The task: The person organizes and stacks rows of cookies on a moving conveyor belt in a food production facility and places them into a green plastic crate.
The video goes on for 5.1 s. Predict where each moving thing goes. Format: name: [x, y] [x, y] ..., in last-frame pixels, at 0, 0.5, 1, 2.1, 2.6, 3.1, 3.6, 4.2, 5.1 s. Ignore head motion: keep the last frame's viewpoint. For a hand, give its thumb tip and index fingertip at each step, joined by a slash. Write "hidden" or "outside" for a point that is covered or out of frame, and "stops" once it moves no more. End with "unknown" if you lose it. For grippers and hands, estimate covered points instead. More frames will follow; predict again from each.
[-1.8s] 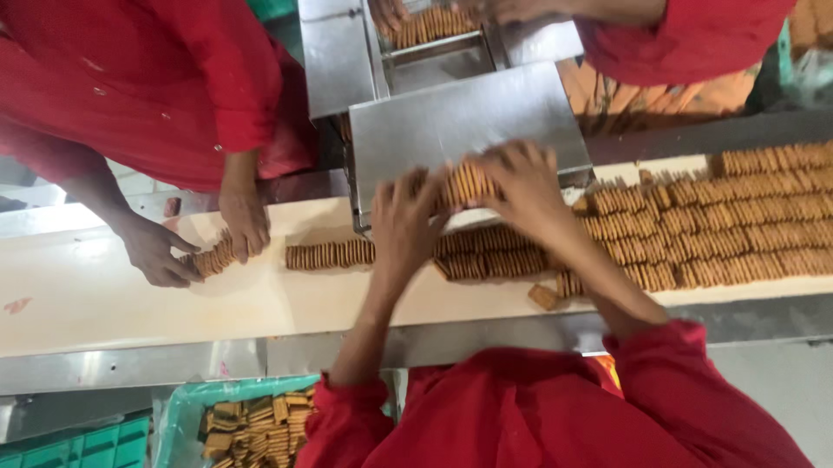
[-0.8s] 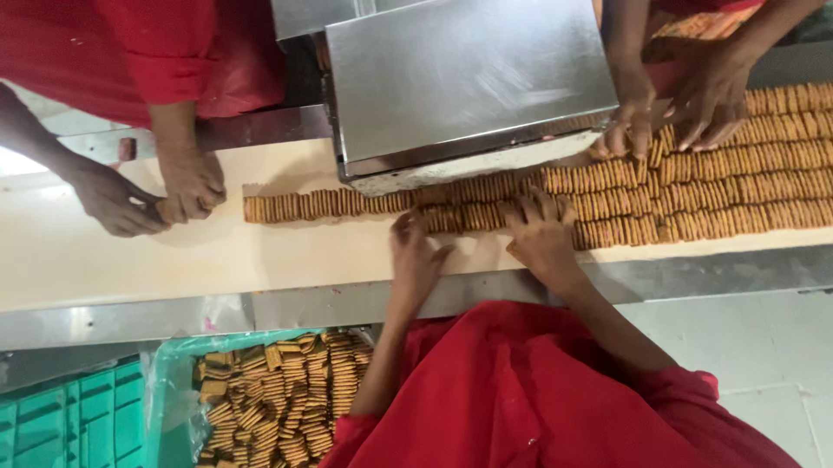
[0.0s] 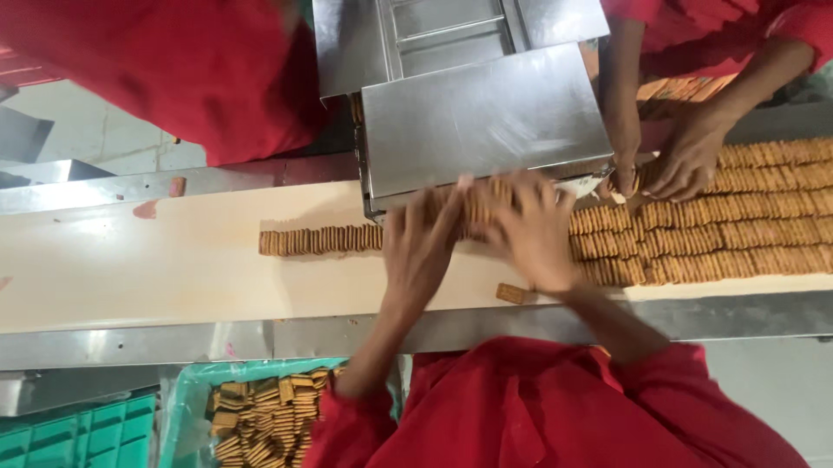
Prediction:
stack of cookies: [482, 204] [459, 56] hidden hidden hidden hidden hidden hidden hidden
stack of cookies: hidden [554, 278] [554, 278] [492, 201] [456, 28] hidden hidden hidden hidden
stack of cookies: hidden hidden hidden [513, 248] [513, 248] [492, 244] [458, 257] [467, 115] hidden
left hand: [452, 225]/[459, 189] [458, 64]/[438, 35] [470, 270]/[472, 249] [478, 227]/[463, 187] [437, 49]/[423, 12] [461, 265]/[450, 231] [429, 277]/[415, 256] [461, 142]/[452, 99] [473, 220]/[478, 194]
right hand: [471, 230]/[476, 183] [467, 71]/[455, 28] [550, 232]/[546, 191] [509, 224]/[501, 179] [477, 31]/outside [523, 262]/[522, 233] [511, 255]/[492, 235] [481, 137]/[472, 92] [553, 196]/[556, 150]

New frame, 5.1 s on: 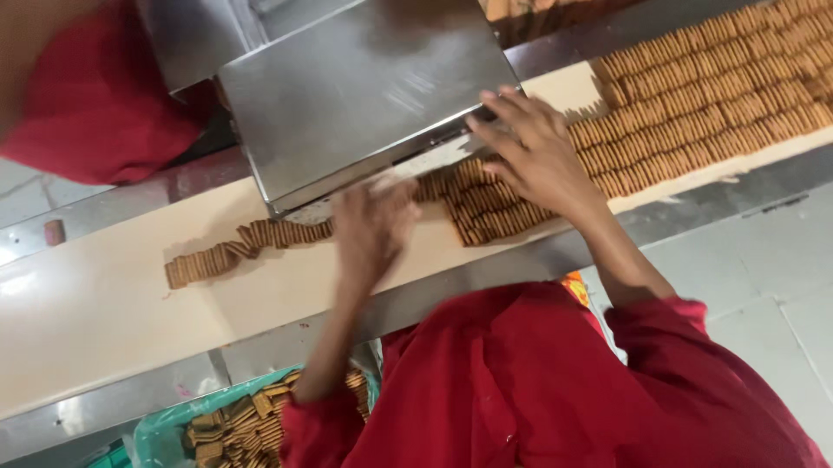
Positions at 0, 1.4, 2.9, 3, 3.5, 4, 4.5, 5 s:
stack of cookies: [501, 224] [368, 84] hidden hidden hidden hidden hidden hidden
stack of cookies: hidden [470, 226] [425, 245] [424, 247] [420, 247] [348, 76] outside hidden
stack of cookies: hidden hidden hidden hidden hidden [503, 231] [503, 231] [478, 231]
left hand: [413, 212]/[409, 186] [366, 112]/[341, 64] [403, 258]/[380, 231] [421, 263]/[388, 224] [422, 275]/[398, 235] [351, 106]/[322, 62] [311, 51]/[276, 15] [451, 271]/[437, 240]
right hand: [487, 168]/[477, 121] [408, 92]/[381, 49] [458, 249]/[443, 215] [447, 256]/[430, 220] [433, 268]/[420, 227] [370, 96]/[349, 45] [376, 22]/outside [532, 233]/[518, 206]

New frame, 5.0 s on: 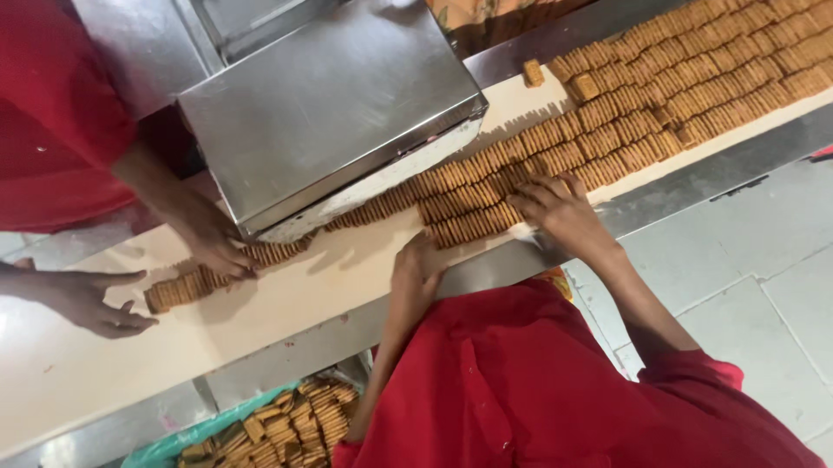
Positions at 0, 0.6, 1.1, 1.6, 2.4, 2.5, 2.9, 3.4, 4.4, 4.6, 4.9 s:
stack of cookies: [471, 226] [452, 230] [283, 6] hidden hidden hidden hidden hidden hidden hidden hidden
stack of cookies: hidden hidden [437, 221] [437, 221] [420, 236] [400, 213] [284, 20] outside hidden hidden hidden
stack of cookies: hidden hidden hidden hidden hidden hidden [516, 220] [516, 220] [433, 203] [359, 111] [286, 23]
left hand: [444, 268]/[429, 236] [446, 250]/[431, 216] [282, 36]/outside [370, 242]/[352, 196] [416, 250]/[402, 215] [397, 229]/[378, 195] [290, 51]/[255, 9] [348, 199]/[329, 154] [425, 224]/[402, 187] [348, 145]/[320, 98] [281, 41]/[260, 2]
right hand: [527, 226]/[512, 199] [468, 253]/[456, 214] [306, 34]/outside [454, 174]/[443, 142] [434, 250]/[421, 211] [426, 229]/[407, 187] [329, 46]/outside [469, 133]/[456, 98] [453, 228]/[438, 194] [384, 130]/[351, 79] [308, 37]/outside

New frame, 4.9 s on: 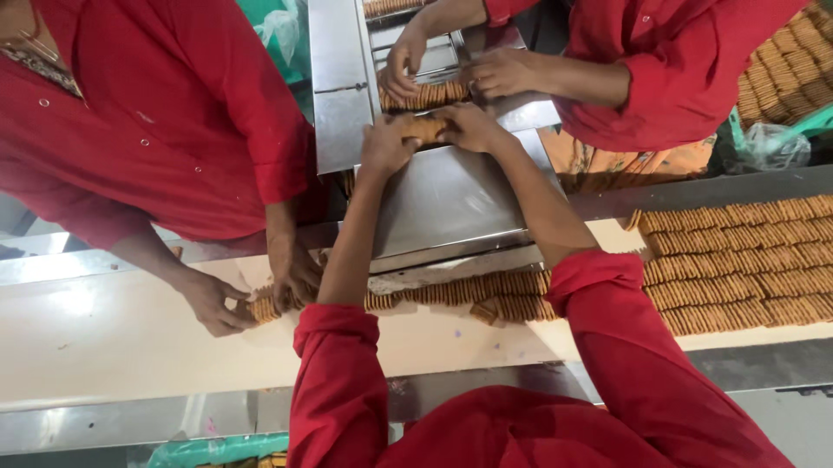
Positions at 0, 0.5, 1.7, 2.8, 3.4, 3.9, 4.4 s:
stack of cookies: [526, 308] [526, 308] [453, 148] hidden hidden hidden hidden
stack of cookies: hidden hidden hidden [577, 318] [605, 314] [542, 338] [454, 159]
left hand: [419, 139]/[414, 112] [464, 318]/[458, 277] [445, 167]/[431, 133] [565, 336]/[565, 302] [559, 347]/[557, 312] [527, 355]/[527, 317] [450, 182]/[437, 147]
right hand: [440, 141]/[433, 111] [561, 270]/[560, 250] [467, 167]/[459, 130] [596, 333]/[597, 310] [635, 336]/[640, 300] [549, 364]/[546, 319] [469, 175]/[467, 139]

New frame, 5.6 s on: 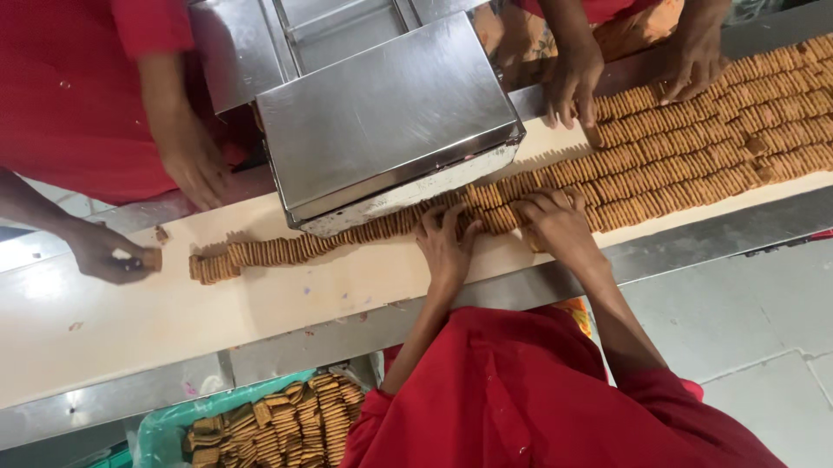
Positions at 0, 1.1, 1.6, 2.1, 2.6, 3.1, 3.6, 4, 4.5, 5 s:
stack of cookies: [497, 218] [444, 242] [363, 56] outside hidden hidden hidden hidden hidden hidden
stack of cookies: hidden hidden hidden [559, 227] [552, 223] [509, 245] [417, 129] [329, 51] [321, 6] hidden
stack of cookies: hidden hidden hidden hidden hidden hidden [483, 225] [483, 225] [483, 225] [458, 221]
left hand: [477, 225]/[461, 205] [440, 263]/[428, 228] [363, 86]/[347, 42] [376, 121]/[359, 85] [497, 266]/[488, 237] [468, 274]/[466, 241] [406, 173]/[381, 124] [310, 74]/[305, 39] [326, 115]/[321, 79] [421, 247]/[409, 219]
right hand: [527, 228]/[517, 204] [456, 263]/[443, 227] [386, 78]/[367, 33] [482, 85]/[477, 53] [592, 231]/[593, 190] [546, 263]/[533, 222] [437, 150]/[426, 102] [353, 69]/[332, 27] [409, 125]/[401, 80] [503, 227]/[501, 205]

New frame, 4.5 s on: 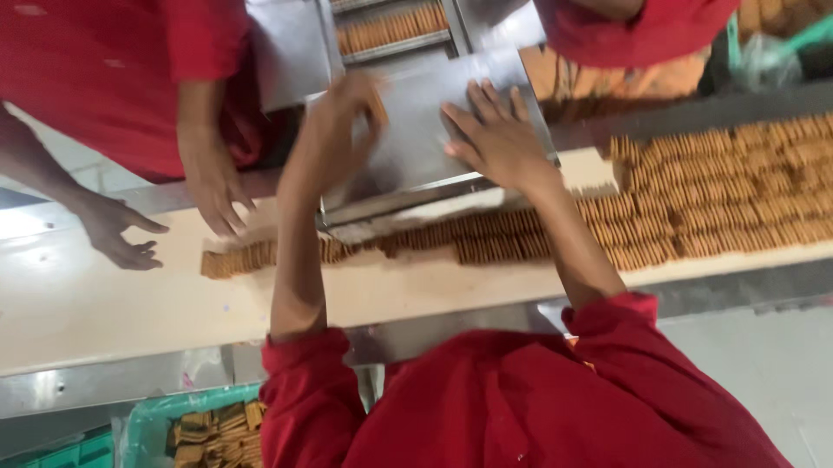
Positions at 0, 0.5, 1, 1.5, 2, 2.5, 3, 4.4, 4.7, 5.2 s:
stack of cookies: [501, 248] [485, 246] [474, 249] [421, 38] outside outside hidden hidden hidden hidden
stack of cookies: hidden hidden hidden hidden hidden [581, 256] [566, 251] outside hidden hidden
stack of cookies: hidden hidden hidden hidden hidden [509, 239] [509, 239] [509, 239] [493, 243] [474, 258]
left hand: [376, 129]/[378, 95] [441, 267]/[434, 238] [460, 270]/[454, 237] [412, 65]/[397, 24] [401, 105]/[385, 69] [533, 293]/[534, 260] [523, 284]/[528, 254] [394, 84]/[379, 53] [440, 251]/[429, 218] [444, 276]/[432, 249]
right hand: [450, 148]/[448, 105] [525, 258]/[526, 236] [479, 264]/[477, 228] [441, 59]/[435, 20] [451, 164]/[451, 134] [629, 262]/[627, 243] [596, 262]/[602, 233] [423, 125]/[417, 97] [482, 263]/[475, 235] [529, 261]/[523, 232]

